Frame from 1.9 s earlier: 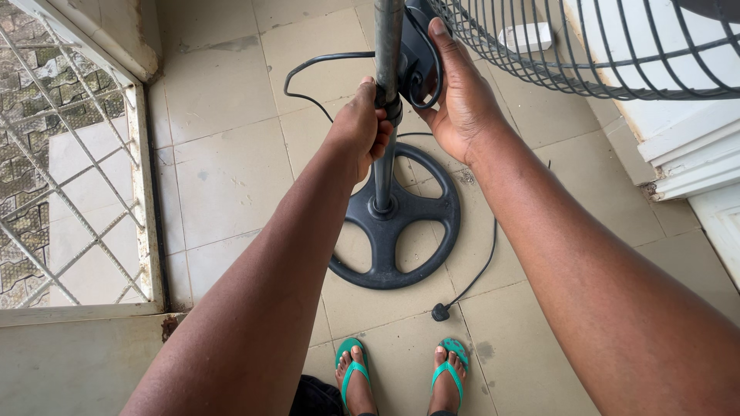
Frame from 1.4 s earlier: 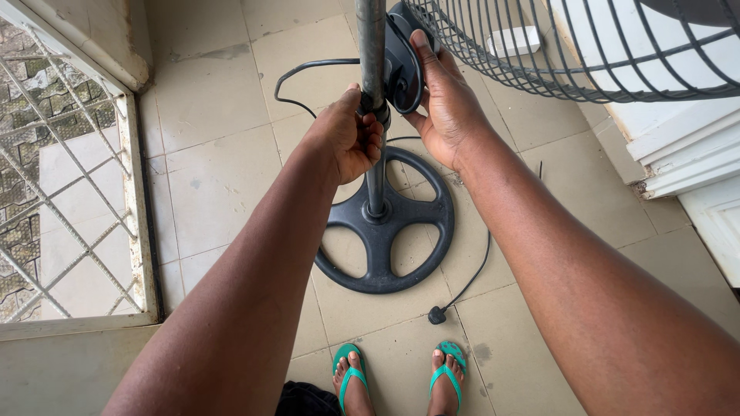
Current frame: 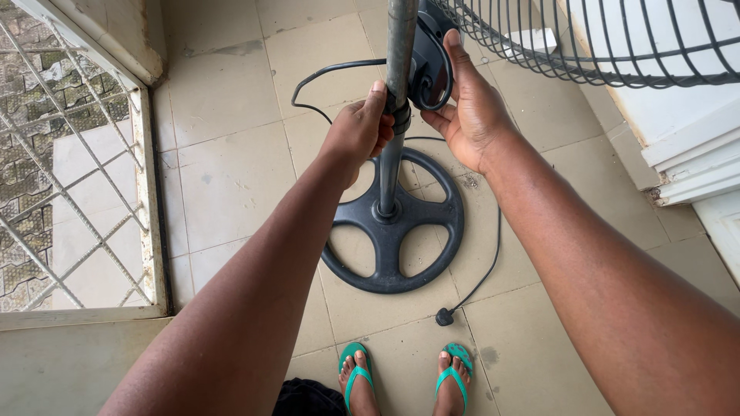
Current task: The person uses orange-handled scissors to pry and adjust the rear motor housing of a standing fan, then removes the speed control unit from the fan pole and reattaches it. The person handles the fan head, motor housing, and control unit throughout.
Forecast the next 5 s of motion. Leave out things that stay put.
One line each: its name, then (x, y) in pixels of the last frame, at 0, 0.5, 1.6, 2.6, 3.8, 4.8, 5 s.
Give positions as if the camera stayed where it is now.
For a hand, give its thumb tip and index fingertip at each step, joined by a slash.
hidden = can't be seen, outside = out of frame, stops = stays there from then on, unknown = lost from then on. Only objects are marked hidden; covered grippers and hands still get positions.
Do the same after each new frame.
black fan speed control unit: (432, 58) (437, 49) (433, 53) (442, 70) (442, 64) (451, 57) (450, 55)
black power cord with plug: (295, 99) (295, 99) (293, 88) (308, 137) (315, 130) (395, 90) (397, 89)
left hand: (377, 80)/(391, 125) (372, 82)/(397, 113) (365, 101)/(385, 131) (379, 94)/(377, 100) (414, 90)/(410, 60) (384, 46)/(402, 63) (385, 42)/(404, 69)
right hand: (461, 44)/(436, 56) (434, 37)/(435, 29) (424, 50)/(425, 49) (423, 55)/(452, 51) (455, 31)/(437, 54) (474, 49)/(449, 47) (458, 43)/(444, 40)

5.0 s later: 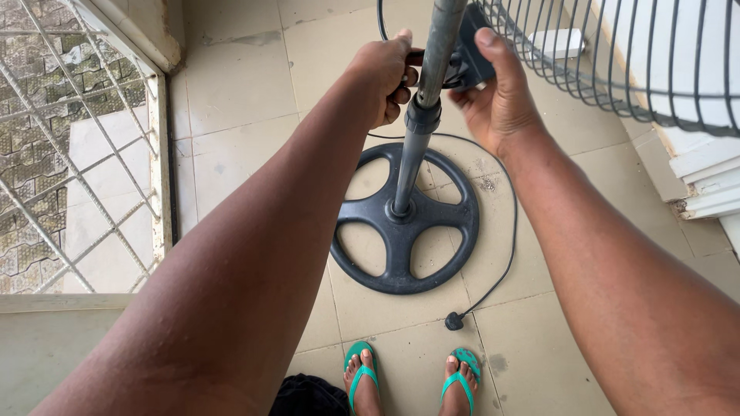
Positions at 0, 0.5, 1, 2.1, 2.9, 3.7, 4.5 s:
black fan speed control unit: (472, 51) (481, 59) (470, 65) (452, 57) (451, 52) (424, 37) (376, 119)
black power cord with plug: (414, 83) (452, 132) (433, 136) (421, 137) (420, 131) (435, 121) (438, 198)
left hand: (405, 33)/(423, 63) (417, 84)/(418, 94) (417, 49)/(422, 62) (403, 69)/(407, 66) (410, 85)/(405, 63) (402, 70)/(372, 66) (385, 110)/(338, 128)
right hand: (482, 38)/(466, 34) (483, 32)/(477, 42) (497, 13)/(436, 57) (475, 49)/(460, 39) (485, 34)/(456, 29) outside/(434, 17) (424, 126)/(424, 72)

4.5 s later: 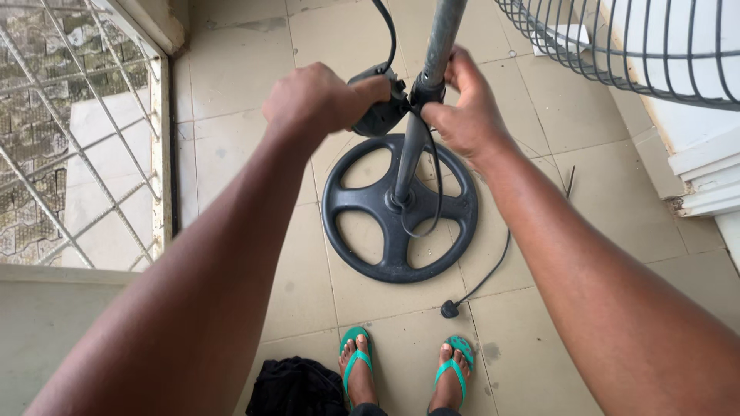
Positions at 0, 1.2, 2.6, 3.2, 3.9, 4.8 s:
black fan speed control unit: (376, 102) (371, 70) (355, 57) (352, 73) (411, 23) (441, 41)
black power cord with plug: (438, 185) (448, 186) (444, 184) (425, 180) (365, 146) (292, 77)
left hand: (385, 93)/(336, 111) (394, 116)/(357, 59) (388, 99)/(345, 82) (388, 110)/(374, 77) (406, 76)/(413, 12) (429, 89)/(397, 54)
right hand: (425, 109)/(426, 52) (415, 68)/(420, 53) (403, 116)/(404, 65) (413, 103)/(417, 57) (431, 23)/(417, 10) (455, 17)/(445, 26)

